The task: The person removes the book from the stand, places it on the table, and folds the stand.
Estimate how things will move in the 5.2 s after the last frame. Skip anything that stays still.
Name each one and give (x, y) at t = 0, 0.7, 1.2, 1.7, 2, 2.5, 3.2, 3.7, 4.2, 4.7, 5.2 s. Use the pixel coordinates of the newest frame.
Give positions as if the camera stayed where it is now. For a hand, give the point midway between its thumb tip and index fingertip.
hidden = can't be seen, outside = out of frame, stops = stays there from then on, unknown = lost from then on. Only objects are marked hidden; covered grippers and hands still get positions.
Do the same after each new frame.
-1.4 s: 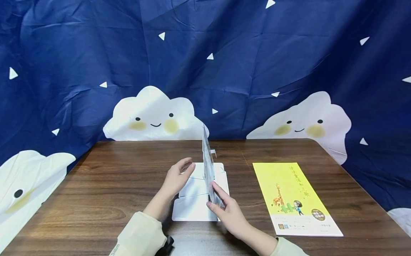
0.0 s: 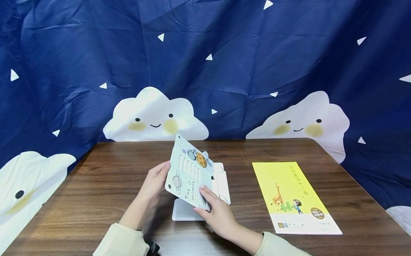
white folding book stand with space cartoons: (195, 178) (193, 182) (192, 185) (191, 187) stops
left hand: (178, 163) (168, 171) (165, 176) (163, 183) (164, 186) (164, 190) stops
right hand: (201, 198) (198, 202) (196, 204) (194, 207) (194, 208) (195, 209) (197, 206) (218, 195) (217, 198) (215, 200) (213, 201)

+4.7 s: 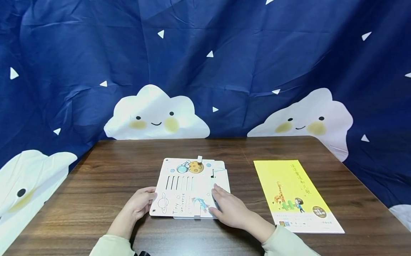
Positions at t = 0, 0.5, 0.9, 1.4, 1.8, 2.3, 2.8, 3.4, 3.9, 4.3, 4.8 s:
right hand: (216, 199) (214, 199) (209, 204) (202, 208) (200, 211) (202, 214) (200, 210) (200, 166) (202, 161) stops

